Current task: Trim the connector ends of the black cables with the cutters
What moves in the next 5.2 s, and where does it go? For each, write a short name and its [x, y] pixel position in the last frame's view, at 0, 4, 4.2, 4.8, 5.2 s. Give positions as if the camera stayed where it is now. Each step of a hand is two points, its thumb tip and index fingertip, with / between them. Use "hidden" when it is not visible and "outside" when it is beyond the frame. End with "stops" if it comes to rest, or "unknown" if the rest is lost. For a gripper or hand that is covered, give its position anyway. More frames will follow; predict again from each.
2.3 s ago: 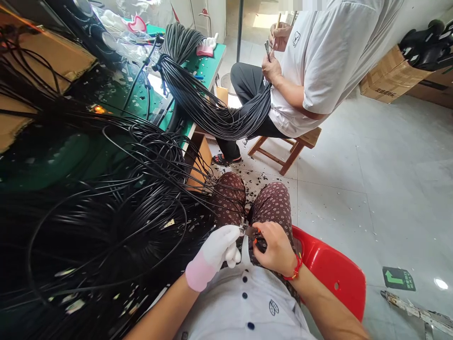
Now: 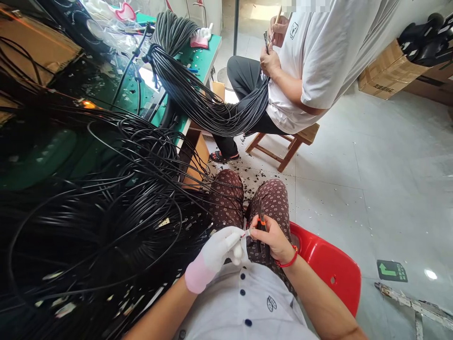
black cable with silver connector: [246, 233] [251, 266] [260, 262] [260, 259] [266, 247]
left hand: [241, 231]/[246, 241] [191, 193]/[187, 225] [188, 185]/[184, 212] [186, 183]/[192, 200] [179, 183]/[187, 198]
right hand: [251, 232]/[254, 227] [249, 239]/[242, 263] [262, 220]/[240, 248] [254, 248]/[242, 244] [267, 241]/[254, 235]

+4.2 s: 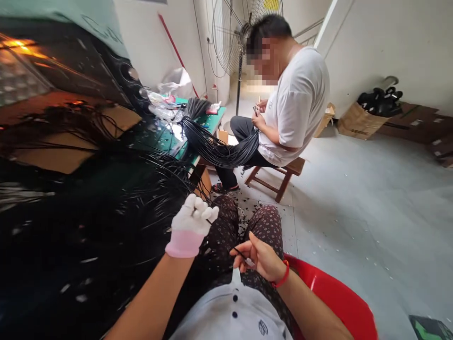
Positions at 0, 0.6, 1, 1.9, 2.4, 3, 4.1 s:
black cable with silver connector: [246, 260] [246, 260] [252, 250] [269, 224] [262, 220] [257, 215] [236, 191]
left hand: [197, 194]/[192, 210] [194, 195]/[198, 204] [190, 196]/[194, 204] [246, 232]/[251, 218] [247, 224]/[251, 222] [245, 221]/[246, 220] [234, 202]/[235, 204]
right hand: [250, 228]/[232, 255] [242, 251]/[234, 252] [254, 245]/[244, 244] [264, 226]/[265, 224] [268, 216]/[263, 219] [263, 211]/[260, 211] [238, 191]/[233, 197]

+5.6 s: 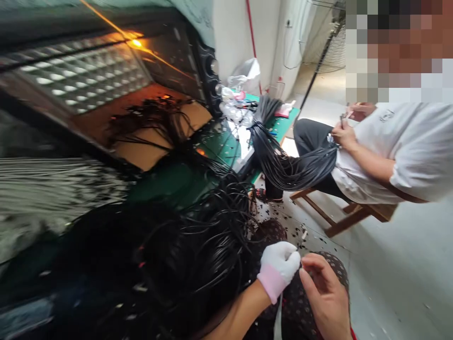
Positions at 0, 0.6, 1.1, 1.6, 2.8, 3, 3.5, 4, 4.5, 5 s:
black and orange cutters: [139, 259] [133, 269] [139, 260] [342, 271] [326, 236] [324, 252] [312, 277] [311, 281] [315, 288] [314, 286]
black cable with silver connector: [303, 240] hidden hidden hidden [308, 258] [305, 245] [307, 250] [305, 256] [310, 257] [310, 257]
right hand: [299, 270]/[301, 261] [125, 318]/[125, 291] [146, 284]/[145, 242] [339, 325]/[307, 270] [314, 242]/[313, 241] [315, 262]/[318, 245] [318, 298]/[320, 269] [319, 311]/[317, 282] [321, 311]/[321, 304] [319, 309]/[319, 287]

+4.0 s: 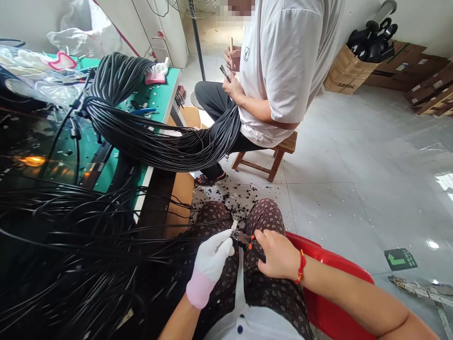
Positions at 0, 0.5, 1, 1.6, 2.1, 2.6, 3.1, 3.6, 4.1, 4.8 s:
black and orange cutters: [251, 241] [252, 246] [251, 245] [253, 244] [253, 247] [251, 254] [247, 254] [241, 263] [241, 265] [242, 270]
black cable with silver connector: [234, 228] [237, 226] [236, 227] [235, 228] [235, 231] [228, 232] [219, 232] [217, 249] stops
right hand: [260, 260]/[255, 237] [260, 260]/[258, 255] [258, 260]/[254, 243] [260, 259]/[256, 238] [261, 261]/[258, 245] [263, 264]/[258, 257] [254, 270]/[251, 259] [249, 281]/[247, 267] [249, 283]/[248, 270] [251, 294]/[249, 285]

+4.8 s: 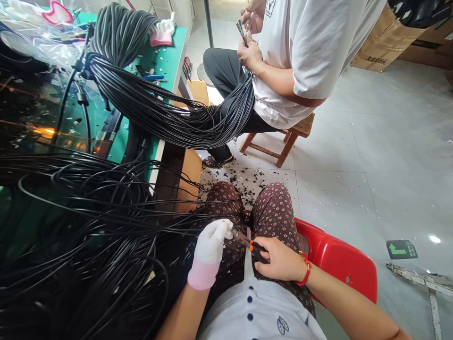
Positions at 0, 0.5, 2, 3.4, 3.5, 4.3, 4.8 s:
black and orange cutters: [251, 246] [250, 260] [286, 250] [258, 245] [259, 245] [256, 240] [258, 239]
black cable with silver connector: [229, 228] [223, 235] [225, 224] [232, 232] [232, 230] [233, 226] [238, 225]
left hand: [226, 223]/[229, 227] [223, 230]/[227, 235] [224, 234]/[230, 247] [235, 244]/[234, 261] [235, 244]/[238, 252] [233, 242]/[238, 244] [233, 238]/[237, 244]
right hand: [259, 267]/[258, 259] [268, 286]/[255, 283] [277, 267]/[272, 242] [266, 257]/[260, 248] [265, 255]/[259, 247] [264, 256]/[257, 237] [265, 250]/[258, 242]

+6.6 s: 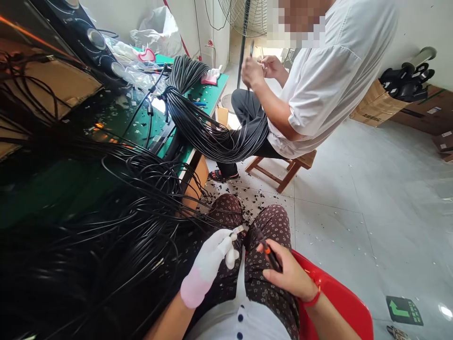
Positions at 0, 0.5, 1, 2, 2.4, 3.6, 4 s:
black and orange cutters: [266, 248] [251, 251] [252, 250] [271, 276] [280, 262] [254, 248] [256, 248]
black cable with silver connector: [239, 230] [238, 233] [240, 232] [249, 250] [240, 237] [237, 231] [234, 231]
left hand: [233, 236]/[236, 243] [234, 242]/[239, 246] [234, 242]/[239, 239] [245, 250]/[242, 268] [238, 236]/[236, 251] [235, 241]/[238, 234] [236, 241]/[240, 238]
right hand: [265, 271]/[258, 252] [255, 267]/[251, 246] [255, 262]/[250, 248] [289, 299]/[273, 279] [273, 282]/[273, 253] [259, 262]/[256, 236] [263, 258]/[258, 236]

